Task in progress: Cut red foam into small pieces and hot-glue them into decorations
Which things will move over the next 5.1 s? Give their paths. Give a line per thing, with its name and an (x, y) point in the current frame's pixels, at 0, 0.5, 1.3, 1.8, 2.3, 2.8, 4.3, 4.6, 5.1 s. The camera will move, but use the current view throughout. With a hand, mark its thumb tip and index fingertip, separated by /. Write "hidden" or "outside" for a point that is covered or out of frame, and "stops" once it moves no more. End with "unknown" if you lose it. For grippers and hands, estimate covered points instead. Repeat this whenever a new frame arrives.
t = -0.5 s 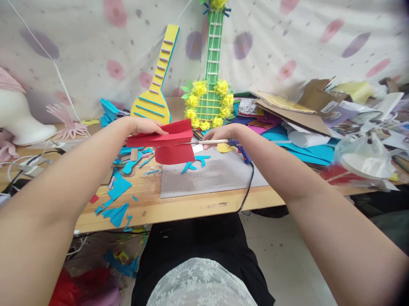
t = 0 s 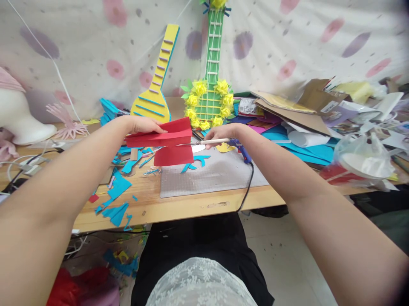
large folded red sheet: hidden hidden (165, 134) (165, 133) (165, 133) (167, 135) (165, 139) (172, 146) (196, 118)
red foam strip: hidden hidden (174, 155) (175, 153) (176, 152) (179, 153) (178, 168) stops
white-handled scissors: (202, 142) (198, 145) (196, 145) (196, 144) (197, 145) (200, 146) (203, 152) (204, 156) (204, 156)
right hand: (205, 150)/(207, 150) (203, 152)/(201, 152) (199, 152)/(198, 153) (198, 152)/(199, 153) (198, 152)/(200, 153) (199, 153)/(198, 154) (206, 158)/(208, 153) (201, 151)/(201, 145) (216, 118)/(215, 113)

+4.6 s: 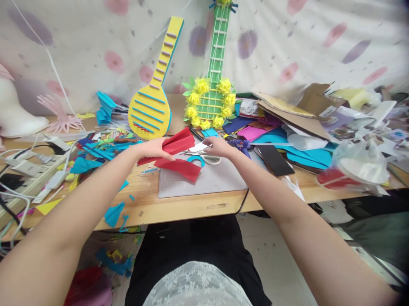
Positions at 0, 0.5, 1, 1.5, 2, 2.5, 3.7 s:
large folded red sheet: (173, 144) (199, 118) (241, 114) (285, 110) stops
red foam strip: (180, 168) (180, 168) (180, 168) (180, 168) (176, 171) (171, 159) (209, 131)
left hand: (174, 161)/(179, 143) (174, 135)/(167, 118) (158, 146)/(157, 143) (159, 155)/(158, 148) (165, 164)/(159, 154) (160, 152)/(154, 149) (173, 161)/(175, 156)
right hand: (202, 151)/(202, 145) (219, 118)/(217, 112) unknown

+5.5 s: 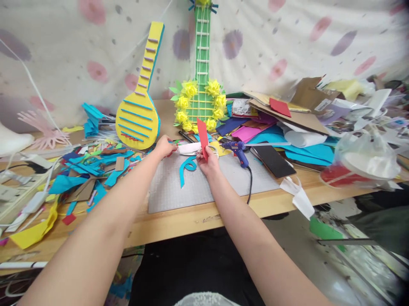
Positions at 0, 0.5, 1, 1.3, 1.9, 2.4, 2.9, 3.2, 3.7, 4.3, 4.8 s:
red foam strip: (203, 138) (192, 142) (181, 163) (183, 164) (183, 164) (183, 164) (183, 164) (183, 164) (183, 164) (186, 157) (186, 156)
white paper strip: (190, 148) (190, 148) (190, 148) (190, 148) (201, 129) (212, 136) stops
black pen: hidden hidden (185, 139) (185, 139) (185, 139) (182, 140) (184, 136) (187, 151) (196, 146) stops
right hand: (205, 145)/(205, 148) (197, 148)/(196, 149) (191, 160)/(193, 159) (197, 142)/(199, 137) (209, 125)/(212, 120) (187, 144)/(185, 140) (180, 140)/(182, 138) (185, 154)/(183, 152) (194, 155)/(196, 151) stops

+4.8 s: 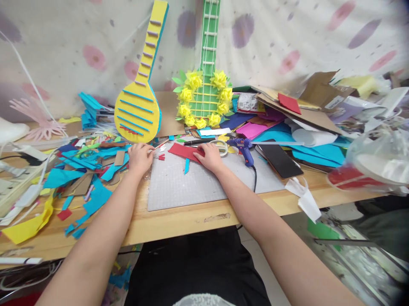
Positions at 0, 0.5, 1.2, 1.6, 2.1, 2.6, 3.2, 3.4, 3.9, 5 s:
red foam strip: (187, 153) (187, 153) (187, 153) (187, 153) (187, 153) (187, 153) (187, 153) (185, 151) (192, 161) (208, 142)
small white stick: hidden hidden hidden hidden (161, 149) (161, 148) (157, 135) (166, 141) stops
left hand: (154, 151)/(155, 150) (157, 146)/(156, 147) (157, 147)/(155, 148) (156, 154)/(155, 155) (157, 151)/(157, 152) (158, 151)/(158, 152) (155, 140)/(155, 140) (165, 145)/(163, 144) stops
right hand: (194, 153)/(197, 150) (197, 151)/(199, 147) (197, 150)/(199, 148) (197, 150)/(199, 149) (197, 151)/(199, 150) (198, 149)/(199, 149) (197, 150)/(198, 146) (193, 152)/(195, 142) (194, 154)/(192, 149) (206, 136)/(206, 130)

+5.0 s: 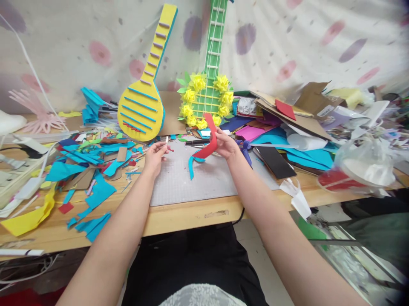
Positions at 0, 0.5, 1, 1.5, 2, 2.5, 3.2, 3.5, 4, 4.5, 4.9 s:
red foam strip: (210, 142) (191, 155) (192, 156) (190, 157) (190, 157) (193, 148) (181, 151) (179, 150) (174, 142) stops
white-handled scissors: (217, 148) (217, 148) (217, 148) (217, 148) (217, 148) (217, 148) (217, 148) (214, 149) (215, 123) (200, 140) (185, 156)
small white stick: (167, 140) (175, 146) (179, 148) (177, 148) (175, 147) (167, 144) (157, 145) (157, 145) (151, 146) stops
left hand: (168, 146)/(165, 144) (175, 151)/(174, 149) (179, 154)/(178, 151) (176, 153)/(178, 150) (172, 153)/(175, 148) (169, 146)/(169, 146) (165, 148)/(164, 152) (164, 149)/(163, 153) stops
right hand: (209, 136)/(209, 130) (194, 154)/(193, 148) (194, 155)/(193, 149) (194, 155)/(193, 147) (192, 157)/(191, 149) (194, 144)/(192, 139) (205, 138)/(204, 137) (215, 150)/(213, 147) (209, 130)/(218, 125) unknown

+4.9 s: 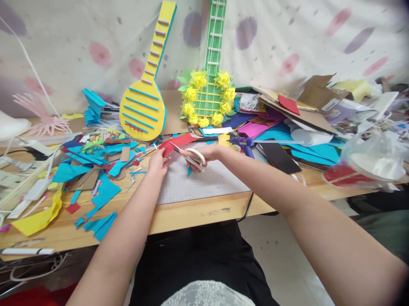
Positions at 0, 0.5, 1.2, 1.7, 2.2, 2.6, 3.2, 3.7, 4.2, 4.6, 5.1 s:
small red foam rectangle: hidden hidden hidden hidden hidden (174, 147) (183, 154) (193, 143) (193, 144) stops
white-handled scissors: (188, 155) (186, 154) (186, 154) (184, 150) (186, 146) (187, 142) (210, 147) (215, 145) stops
small white stick: (156, 146) (157, 146) (156, 148) hidden hidden hidden (177, 147) (177, 147) (180, 145) (184, 147) (186, 149)
left hand: (164, 148)/(164, 149) (167, 148)/(165, 149) (166, 148)/(166, 148) (166, 148)/(167, 148) (167, 148)/(167, 148) (166, 147)/(168, 146) (186, 153)/(185, 153) (182, 150)/(180, 152) (184, 149)/(182, 149) (187, 152)/(186, 147) (187, 155)/(187, 148)

